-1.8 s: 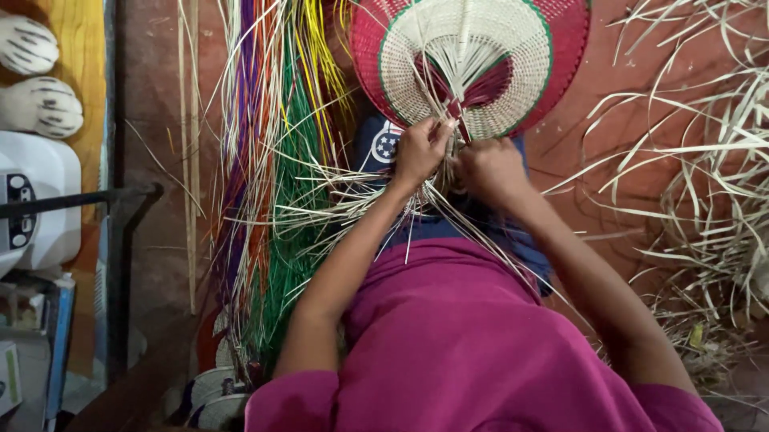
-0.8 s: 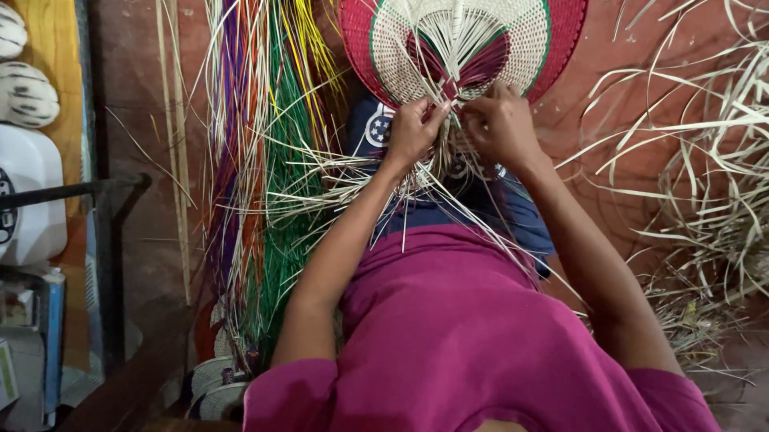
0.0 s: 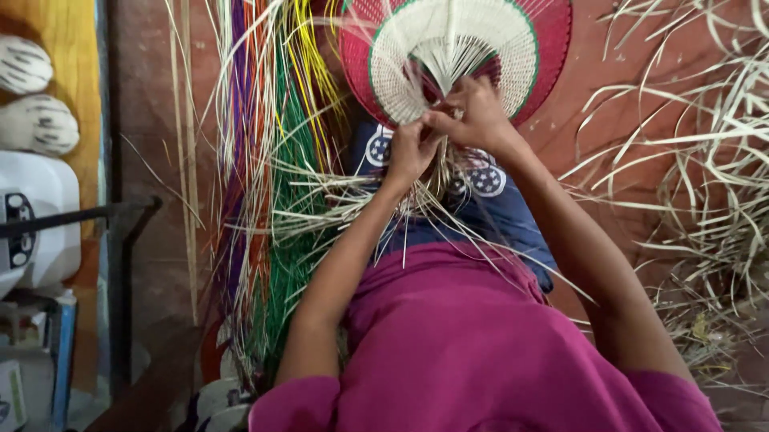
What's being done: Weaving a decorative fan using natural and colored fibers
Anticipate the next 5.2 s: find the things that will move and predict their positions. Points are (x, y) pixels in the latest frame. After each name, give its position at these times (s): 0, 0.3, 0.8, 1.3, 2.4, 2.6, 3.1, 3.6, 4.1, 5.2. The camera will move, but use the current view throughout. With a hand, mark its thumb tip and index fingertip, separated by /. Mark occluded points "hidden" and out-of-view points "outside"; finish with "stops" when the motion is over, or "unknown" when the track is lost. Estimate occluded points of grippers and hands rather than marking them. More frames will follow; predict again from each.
round red, cream and green woven fan: (453, 41) (455, 39) (454, 42) (460, 45) (454, 56) (451, 50) (453, 52) (443, 64) (488, 80) (472, 79)
left hand: (447, 128)/(442, 119) (450, 119)/(426, 144) (450, 128)/(443, 140) (460, 128)/(448, 141) (447, 155)/(447, 153) (451, 146)/(449, 151) (448, 142)/(452, 150) (446, 157)/(447, 165) (457, 169)/(457, 159) (456, 175)/(453, 176)
right hand: (426, 119)/(434, 112) (482, 75)/(466, 84) (457, 139)/(461, 130) (438, 173)/(428, 175) (462, 150)/(463, 151) (457, 146)/(462, 152) (466, 126)/(471, 161) (446, 165)/(454, 149) (479, 187)/(472, 171) (456, 187)/(463, 167)

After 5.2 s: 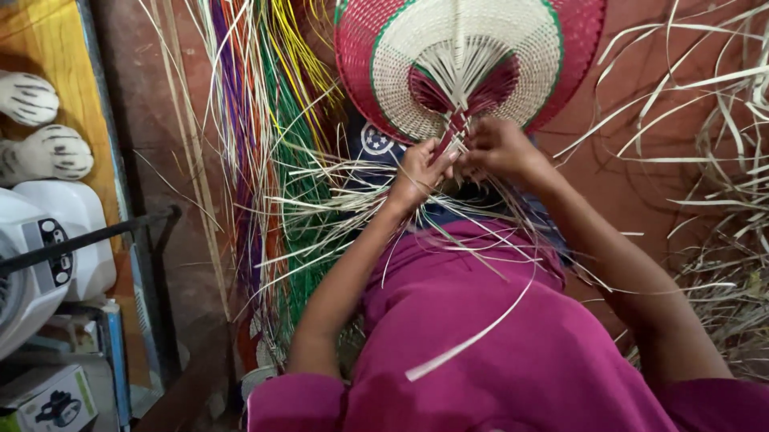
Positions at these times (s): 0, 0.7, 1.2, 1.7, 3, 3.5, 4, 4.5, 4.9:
round red, cream and green woven fan: (461, 48) (455, 41) (446, 42) (440, 41) (431, 9) (435, 19) (447, 46) (461, 45) (460, 47)
left hand: (456, 154)/(454, 155) (449, 141)/(446, 135) (436, 144)/(437, 138) (417, 152)/(423, 156) (458, 174)/(454, 183) (431, 99)/(428, 106) (442, 146)/(440, 152) (453, 136)/(445, 126) (458, 139)/(452, 134)
right hand: (456, 167)/(462, 144) (459, 152)/(462, 133) (448, 138)/(460, 132) (453, 134)/(455, 132) (434, 125)/(441, 116) (447, 132)/(445, 118) (451, 155)/(447, 139) (464, 162)/(459, 149) (458, 164)/(453, 148)

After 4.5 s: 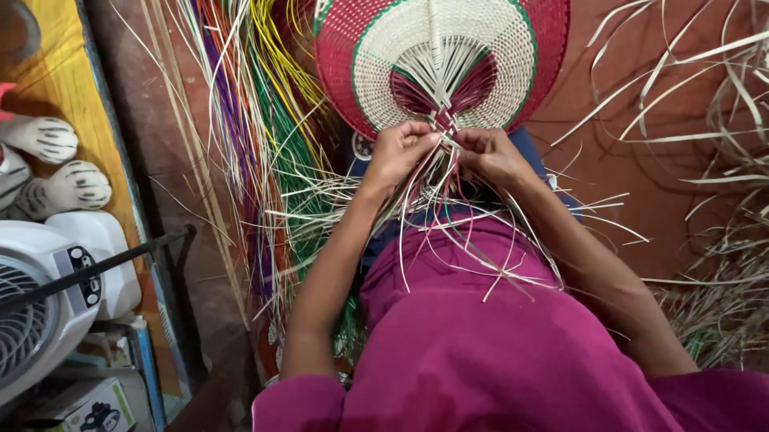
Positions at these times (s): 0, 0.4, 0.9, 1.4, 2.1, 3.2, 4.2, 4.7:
round red, cream and green woven fan: (439, 46) (436, 48) (444, 41) (439, 38) (440, 44) (431, 60) (453, 43) (474, 42)
left hand: (440, 136)/(433, 127) (443, 139)/(438, 134) (438, 154)/(432, 152) (441, 146)/(438, 144) (443, 156)/(440, 158) (426, 183)/(429, 151) (450, 163)/(444, 166) (446, 157)/(442, 153)
right hand: (454, 161)/(448, 148) (447, 163)/(440, 148) (452, 151)/(447, 147) (448, 150)/(443, 144) (450, 149)/(452, 145) (459, 173)/(448, 159) (460, 171)/(449, 153) (470, 178)/(460, 160)

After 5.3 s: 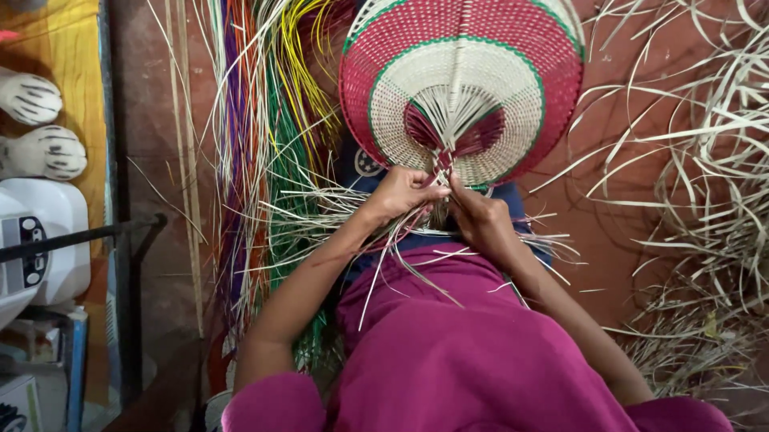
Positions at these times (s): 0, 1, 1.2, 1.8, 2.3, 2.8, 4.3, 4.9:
round red, cream and green woven fan: (458, 86) (422, 38) (424, 43) stops
left hand: (444, 192)/(436, 191) (427, 134)/(430, 139) (425, 141)/(426, 146) (425, 141)/(426, 145) (423, 146)/(423, 147) (424, 144)/(420, 153) (427, 135)/(420, 154) (424, 138)/(420, 152)
right hand: (452, 206)/(449, 180) (471, 172)/(474, 136) (438, 143)/(439, 148) (438, 151)/(443, 145) (437, 149)/(440, 146) (434, 158)/(442, 156) (441, 141)/(447, 137) (437, 137)/(449, 134)

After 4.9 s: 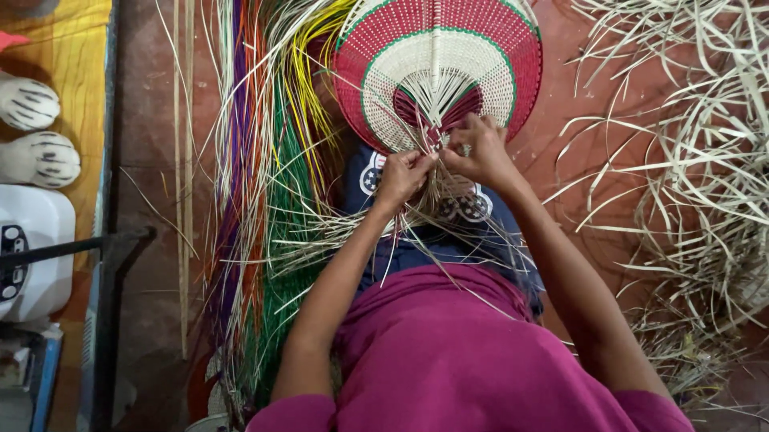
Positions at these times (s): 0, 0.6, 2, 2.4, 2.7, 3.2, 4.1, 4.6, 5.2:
round red, cream and green woven fan: (436, 72) (434, 73) (440, 76) (431, 82) (433, 81) (435, 81) (436, 83) (441, 92) (434, 94)
left hand: (430, 158)/(425, 171) (434, 150)/(430, 169) (439, 164)/(434, 167) (440, 171)/(438, 162) (435, 174)/(436, 165) (435, 174)/(437, 165) (438, 180)/(434, 180) (445, 194)/(441, 196) (432, 195)/(433, 195)
right hand: (442, 158)/(453, 156) (486, 77)/(419, 89) (414, 211)/(421, 219) (425, 151)/(443, 165) (443, 166)/(444, 161) (447, 169)/(446, 166) (439, 177)/(444, 182) (439, 203)/(448, 202) (440, 206)/(450, 178)

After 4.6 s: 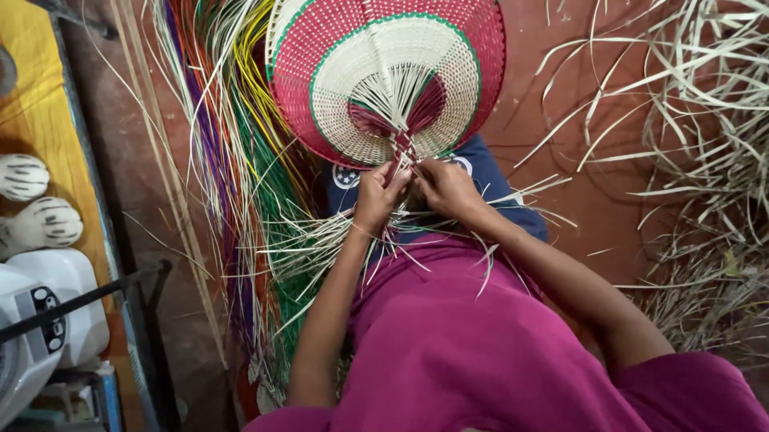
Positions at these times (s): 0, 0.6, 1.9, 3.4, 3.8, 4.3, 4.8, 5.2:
round red, cream and green woven fan: (384, 68) (378, 72) (402, 88) (389, 86) (392, 86) (390, 88) stops
left hand: (413, 172)/(411, 175) (403, 175)/(405, 174) (412, 194)/(403, 182) (406, 185)/(408, 199) (404, 184)/(403, 183) (399, 181)/(396, 175) (396, 187)/(397, 195) (393, 181)/(392, 182)
right hand: (414, 181)/(424, 178) (415, 184)/(418, 154) (424, 185)/(424, 188) (415, 196)/(417, 173) (413, 182)/(414, 171) (409, 173)/(421, 176) (403, 192)/(418, 172) (405, 176)/(414, 175)

